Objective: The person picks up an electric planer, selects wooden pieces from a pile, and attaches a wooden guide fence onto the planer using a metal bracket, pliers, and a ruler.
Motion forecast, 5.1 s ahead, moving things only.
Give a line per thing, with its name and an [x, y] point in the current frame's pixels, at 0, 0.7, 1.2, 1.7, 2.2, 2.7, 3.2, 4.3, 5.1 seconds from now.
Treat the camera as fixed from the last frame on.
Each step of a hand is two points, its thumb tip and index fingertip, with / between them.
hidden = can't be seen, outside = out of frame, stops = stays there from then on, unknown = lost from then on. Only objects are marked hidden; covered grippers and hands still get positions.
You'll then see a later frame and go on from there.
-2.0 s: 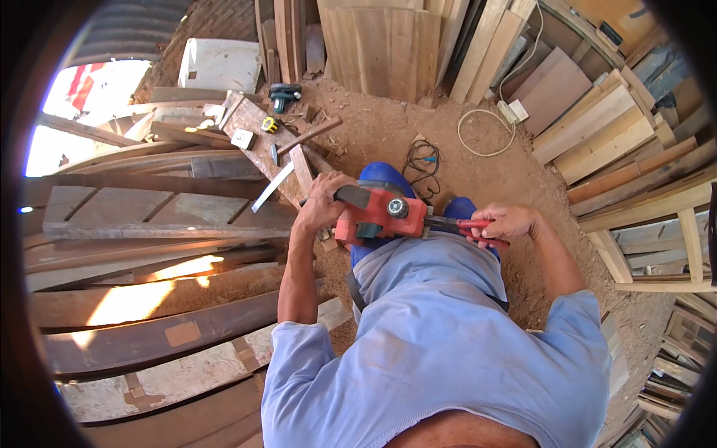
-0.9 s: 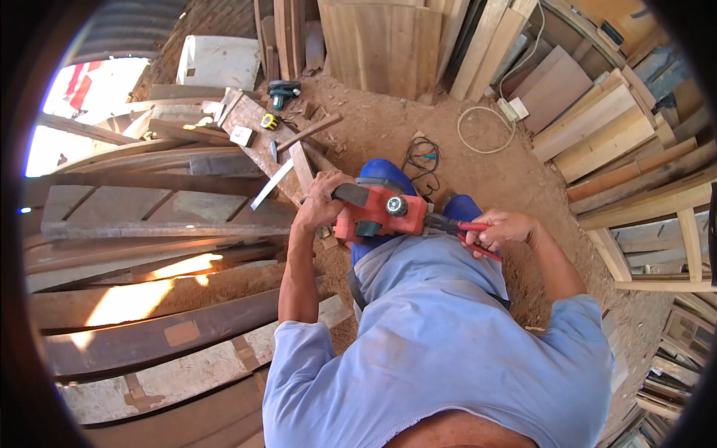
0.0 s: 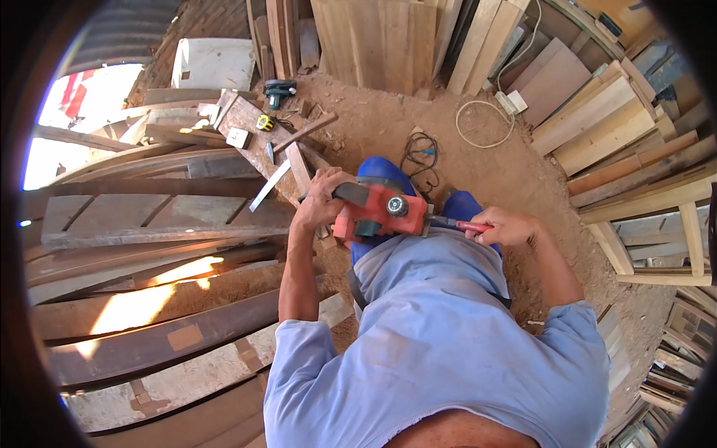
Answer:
red electric planer: [379, 211] [377, 213] [379, 214] [360, 215] [339, 212] [353, 214] [380, 211] stops
red-handled pliers: [465, 226] [465, 226] [475, 172] [335, 166] [326, 183] stops
left hand: [340, 200]/[353, 183] [340, 203]/[353, 186] [351, 209]/[360, 188] [368, 230]/[376, 215] [355, 229]/[361, 214] [355, 224]/[352, 206] [366, 209]/[358, 195] [363, 207]/[357, 194] [362, 203]/[355, 192]
right hand: [481, 241]/[472, 236] [480, 228]/[476, 238] [488, 197]/[490, 197] [346, 175]/[359, 172] [341, 198]/[342, 189] [360, 139]/[368, 143] [429, 201]/[431, 205] [430, 190]/[432, 197] [427, 195]/[428, 196]

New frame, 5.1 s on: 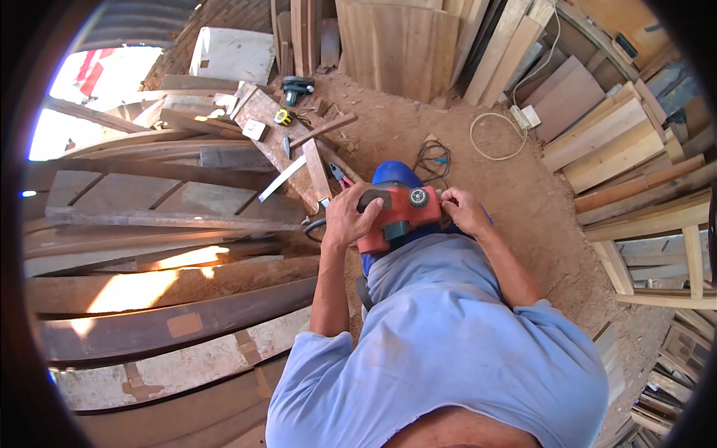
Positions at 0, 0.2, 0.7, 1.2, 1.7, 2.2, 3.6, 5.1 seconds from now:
red electric planer: [393, 212] [393, 211] [390, 211] [374, 214] [389, 196] [395, 207] [407, 204] [358, 161]
wooden guide fence with metal bracket: [319, 179] [319, 179] [319, 179] [319, 179] [319, 179] [324, 202] [355, 274] [276, 206]
left hand: [380, 203]/[374, 191] [381, 202]/[373, 190] [374, 207]/[368, 188] [351, 182]/[369, 184] [378, 182]/[396, 169] [322, 217]/[312, 216] [335, 273]/[337, 260] [266, 206]/[280, 201]
right hand: [442, 201]/[442, 202] [442, 201]/[443, 202] [447, 195]/[444, 193] [384, 227]/[376, 221] [396, 181]/[399, 183] [387, 195]/[391, 202] [399, 190]/[401, 196] [390, 189]/[383, 170]

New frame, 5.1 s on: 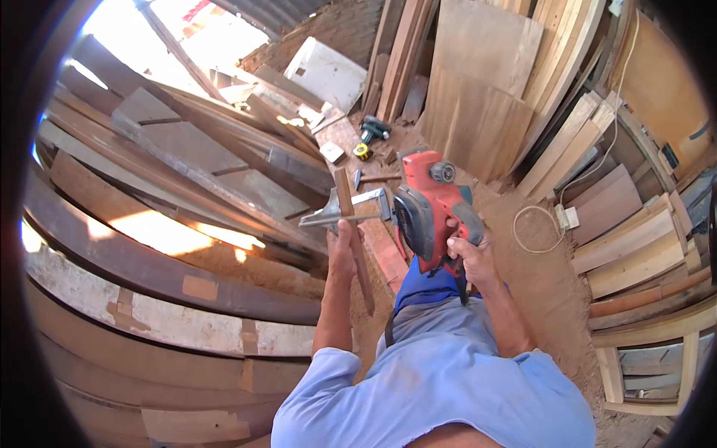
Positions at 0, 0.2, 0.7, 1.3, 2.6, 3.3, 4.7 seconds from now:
red electric planer: [434, 209] [429, 239] [436, 239] [436, 240] [407, 228] [413, 242] [423, 261]
wooden guide fence with metal bracket: [350, 222] [344, 223] [375, 208] [381, 201] [344, 211] [356, 208] [395, 212]
left hand: [342, 217]/[352, 219] [348, 217]/[355, 222] [386, 200]/[382, 200] [397, 198]/[388, 200] [341, 209]/[344, 189] [363, 217]/[366, 197] [404, 233]/[404, 189]
right hand: [451, 240]/[450, 224] [444, 258]/[442, 245] [450, 259]/[449, 246] [446, 258]/[446, 245] [406, 271]/[411, 261] [402, 298]/[408, 285] [453, 226]/[462, 231]

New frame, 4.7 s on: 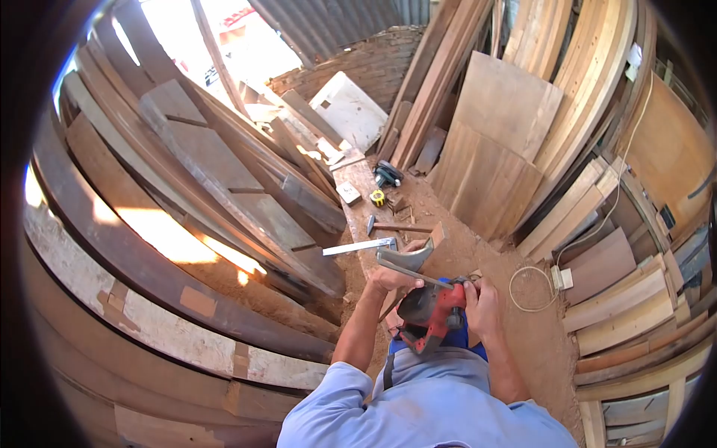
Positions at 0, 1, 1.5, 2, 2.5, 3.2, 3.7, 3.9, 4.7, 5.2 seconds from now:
wooden guide fence with metal bracket: [410, 264] [405, 262] [410, 264] [425, 260] [431, 262] [425, 259] [424, 259] [426, 259] [423, 264] [426, 257]
left hand: [420, 286]/[423, 243] [402, 269]/[397, 241] [396, 276]/[394, 246] [413, 274]/[409, 249] [412, 283]/[410, 258] stops
right hand: [467, 284]/[474, 290] [451, 302]/[458, 278] [449, 307]/[457, 279] [447, 305]/[455, 279] [464, 296]/[476, 285] [462, 287]/[467, 289] [463, 288]/[464, 287] [461, 292]/[467, 282] [456, 293]/[467, 274] [463, 289]/[467, 289]

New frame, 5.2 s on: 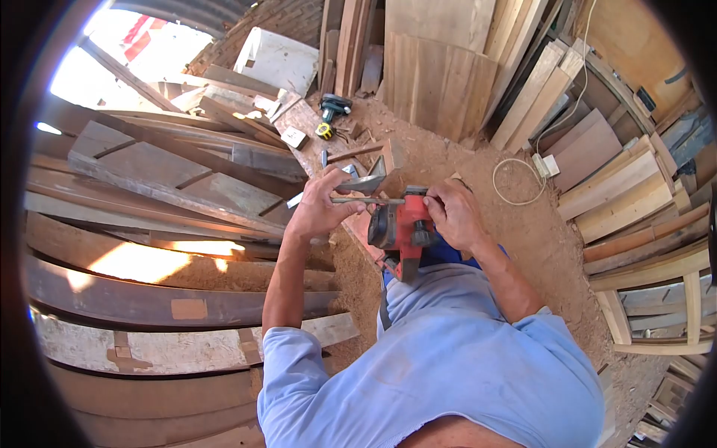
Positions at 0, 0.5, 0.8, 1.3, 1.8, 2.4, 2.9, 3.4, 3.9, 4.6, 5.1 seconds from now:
right hand: [428, 200]/[434, 200] [425, 197]/[428, 195] [423, 198]/[423, 187] [413, 208]/[413, 186] [422, 219]/[419, 194] [428, 220]/[424, 195] [434, 208]/[442, 205] [429, 201]/[437, 202] [431, 200]/[430, 196] [422, 218]/[426, 195] [425, 200]/[438, 198]

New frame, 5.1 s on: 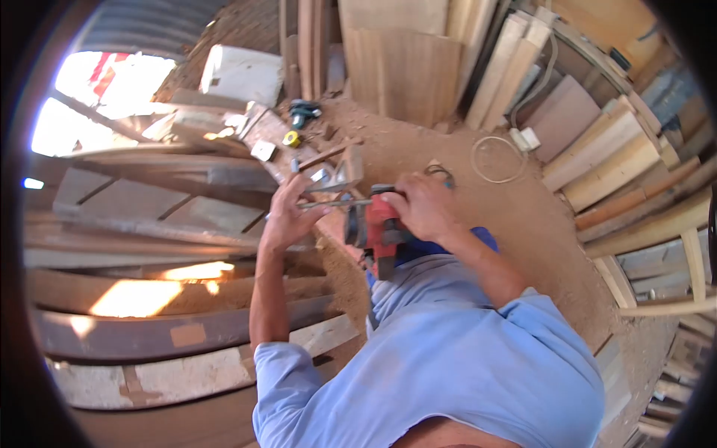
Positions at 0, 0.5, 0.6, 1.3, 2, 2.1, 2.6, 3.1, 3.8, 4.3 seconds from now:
wooden guide fence with metal bracket: [344, 177] [337, 178] [337, 178] [331, 176] [367, 178] [367, 181] [370, 181] [369, 178] [375, 176] [377, 179]
left hand: [324, 208]/[318, 185] [325, 206]/[313, 187] [324, 207]/[312, 187] [321, 205]/[313, 181] [357, 213]/[351, 184] [356, 205]/[330, 165] [363, 202]/[361, 195] [366, 199]/[367, 197] [368, 200]/[367, 197] [374, 199]/[368, 195]
right hand: [388, 198]/[403, 193] [392, 196]/[398, 192] [394, 193]/[398, 190] [388, 219]/[385, 185] [388, 220]/[388, 192] [388, 222]/[389, 194] [398, 197]/[395, 192] stops

